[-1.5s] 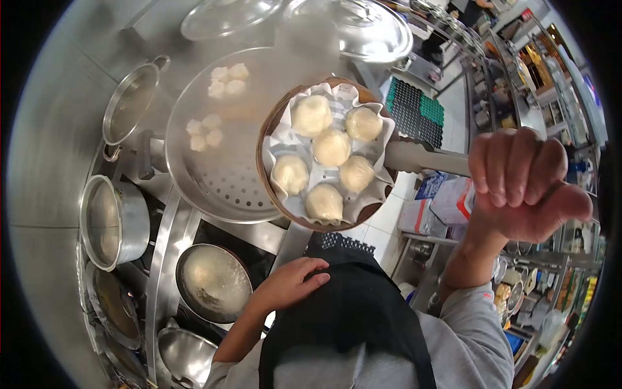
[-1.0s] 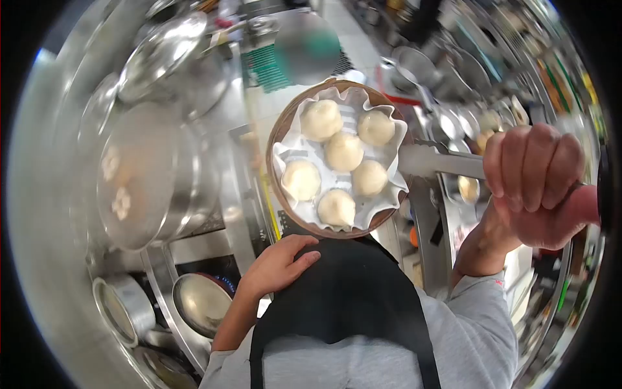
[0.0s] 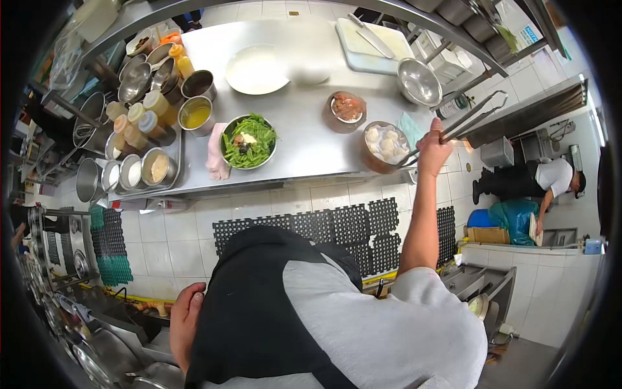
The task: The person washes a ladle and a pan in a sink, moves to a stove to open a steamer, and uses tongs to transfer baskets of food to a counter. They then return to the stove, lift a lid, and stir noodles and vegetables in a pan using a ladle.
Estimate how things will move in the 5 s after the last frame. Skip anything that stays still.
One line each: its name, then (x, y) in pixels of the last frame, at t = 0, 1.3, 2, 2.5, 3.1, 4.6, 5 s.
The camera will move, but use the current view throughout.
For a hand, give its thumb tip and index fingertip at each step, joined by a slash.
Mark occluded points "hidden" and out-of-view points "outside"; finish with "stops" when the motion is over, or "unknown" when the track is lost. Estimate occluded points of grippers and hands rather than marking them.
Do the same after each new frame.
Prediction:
long metal tongs: (454, 129) hidden hidden hidden hidden (37, 222) (454, 142)
bamboo basket of six buns on paper liner: (386, 146) hidden hidden hidden hidden (375, 138) (375, 138)
small bamboo basket of four dumplings: outside outside outside outside outside (119, 282) (345, 155)
left hand: (196, 294)/(201, 289) outside outside outside outside (120, 330)/(92, 310) (214, 312)/(214, 288)

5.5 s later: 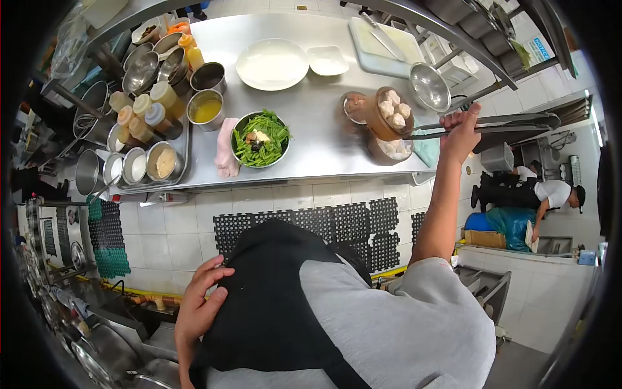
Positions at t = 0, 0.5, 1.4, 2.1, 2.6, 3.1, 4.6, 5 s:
long metal tongs: (478, 124) (419, 130) hidden hidden hidden hidden hidden hidden
small bamboo basket of four dumplings: (392, 113) (341, 147) hidden hidden hidden hidden hidden hidden
small bamboo basket of four dumplings: outside outside outside outside outside outside outside (110, 364)
small bamboo basket of four dumplings: outside outside outside outside outside outside (85, 356) (90, 313)
domed steel steamer lid: outside outside outside outside outside outside (367, 375) outside
left hand: (225, 292)/(229, 275) (216, 298)/(218, 281) outside/(177, 382) outside outside/(161, 385) (147, 386)/(149, 380) outside outside
right hand: (479, 105)/(464, 124) (396, 119)/(389, 134) unknown

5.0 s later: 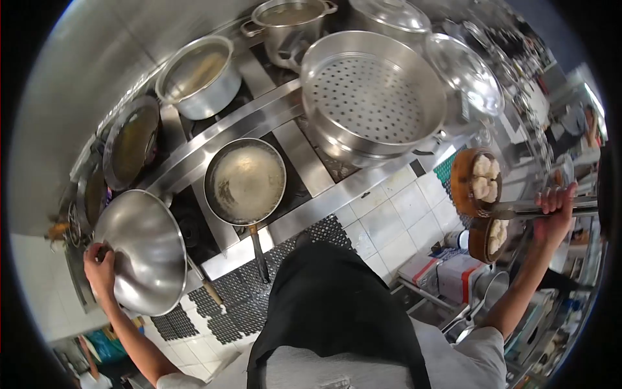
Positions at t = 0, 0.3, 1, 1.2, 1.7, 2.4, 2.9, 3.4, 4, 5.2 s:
long metal tongs: (544, 208) (534, 271) (499, 346) (491, 359) outside hidden outside outside outside hidden
small bamboo basket of four dumplings: hidden hidden hidden hidden hidden outside outside outside outside (186, 378)
small bamboo basket of four dumplings: (477, 181) (469, 234) (458, 298) (452, 308) (425, 356) outside outside outside outside outside
small bamboo basket of four dumplings: (490, 237) (474, 279) (444, 340) (435, 348) outside outside outside outside outside outside
domed steel steamer lid: (139, 252) (173, 182) (385, 83) (386, 85) (415, 138) (415, 138) hidden hidden hidden hidden
left hand: (107, 254)/(102, 247) (95, 172)/(91, 141) (410, 37)/(407, 33) (410, 39)/(409, 37) (438, 309)/(469, 304) outside outside outside outside (190, 378)/(195, 376)
right hand: (573, 187)/(562, 206) (552, 257)/(536, 270) (516, 342)/(501, 347) (507, 355)/(491, 359) outside unknown

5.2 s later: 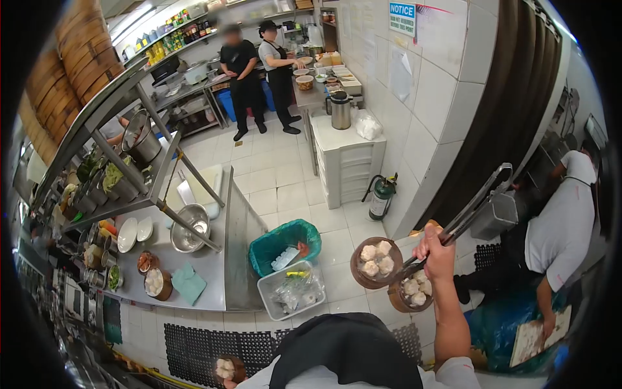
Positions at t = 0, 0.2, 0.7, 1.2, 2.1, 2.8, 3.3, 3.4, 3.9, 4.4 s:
long metal tongs: (459, 222) (440, 187) (385, 113) (341, 91) (319, 62) (321, 42) (345, 52) (350, 62) (313, 113) (334, 269)
small bamboo basket of four dumplings: (228, 371) (258, 359) (277, 268) (282, 226) (269, 148) (298, 89) (315, 86) stops
small bamboo basket of four dumplings: (376, 263) (365, 236) (342, 176) (318, 142) (315, 103) (314, 96) stops
small bamboo basket of four dumplings: (412, 290) (405, 253) (370, 169) (345, 130) (304, 83) (311, 80) (311, 80) (311, 80) hidden hidden
left hand: (225, 367)/(231, 363) (250, 359)/(255, 355) (274, 282)/(275, 279) (279, 236)/(279, 237) (261, 153)/(261, 155) (289, 87)/(290, 90) (286, 122)/(285, 125) (282, 154)/(282, 159) (309, 215)/(315, 223) (360, 324)/(364, 318)
right hand: (429, 225)/(430, 247) (415, 189)/(418, 211) (366, 120)/(371, 135) (328, 96)/(333, 104) (311, 64)/(312, 69) (314, 45)/(315, 50) (333, 62)/(337, 65) (336, 72)/(340, 75) (315, 122)/(321, 121) (327, 243)/(320, 239)

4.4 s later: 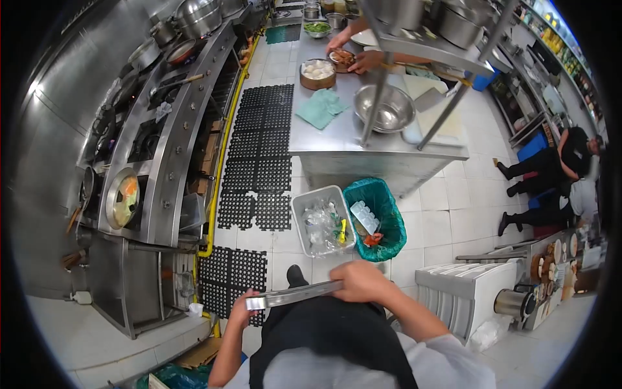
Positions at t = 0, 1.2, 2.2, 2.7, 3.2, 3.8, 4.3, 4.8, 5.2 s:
long metal tongs: (296, 294) (202, 96) (214, 32) (239, 3) outside outside hidden hidden hidden
teal cleaning cloth: (322, 108) (322, 108) (317, 96) (327, 47) (318, 105) (290, 75) (318, 46) (307, 116) (307, 116)
left hand: (249, 290)/(258, 296) (181, 138)/(188, 142) (208, 23)/(208, 30) outside/(236, 1) outside outside outside (260, 31)/(261, 38) (231, 46)/(229, 54)
right hand: (333, 293)/(343, 285) (210, 100)/(222, 102) (302, 89)/(311, 88) (316, 48)/(326, 45) (315, 97)/(315, 104) (281, 74)/(280, 78) (308, 55)/(316, 55) (324, 91)/(326, 103) (259, 27)/(262, 29)

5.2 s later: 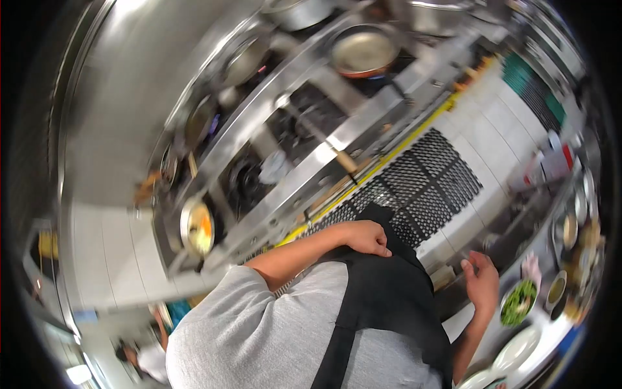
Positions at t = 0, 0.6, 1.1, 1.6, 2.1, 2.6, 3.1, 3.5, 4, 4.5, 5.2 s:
glass pan lid with black knob: (198, 228) (198, 228) (196, 228) (199, 227) (177, 221) (268, 211) (309, 243) (282, 229) (277, 239) (276, 236) (273, 234)
left hand: (389, 255)/(376, 254) (240, 245)/(243, 243) (191, 239)/(186, 228) (194, 230)/(191, 224) (168, 221)/(167, 215) (247, 213)/(249, 202) (304, 242)/(303, 238) (280, 227)/(278, 227) (274, 234)/(273, 236) (273, 230)/(273, 232) (270, 230)/(270, 231)
right hand: (466, 263)/(472, 256) (353, 249)/(362, 243) (286, 258)/(298, 253) (350, 293)/(358, 290) (427, 315)/(439, 310) (393, 331)/(409, 331) (398, 331)/(411, 330) (392, 325)/(408, 328) (393, 327)/(410, 330) (390, 326)/(408, 330) (387, 324)/(404, 327)

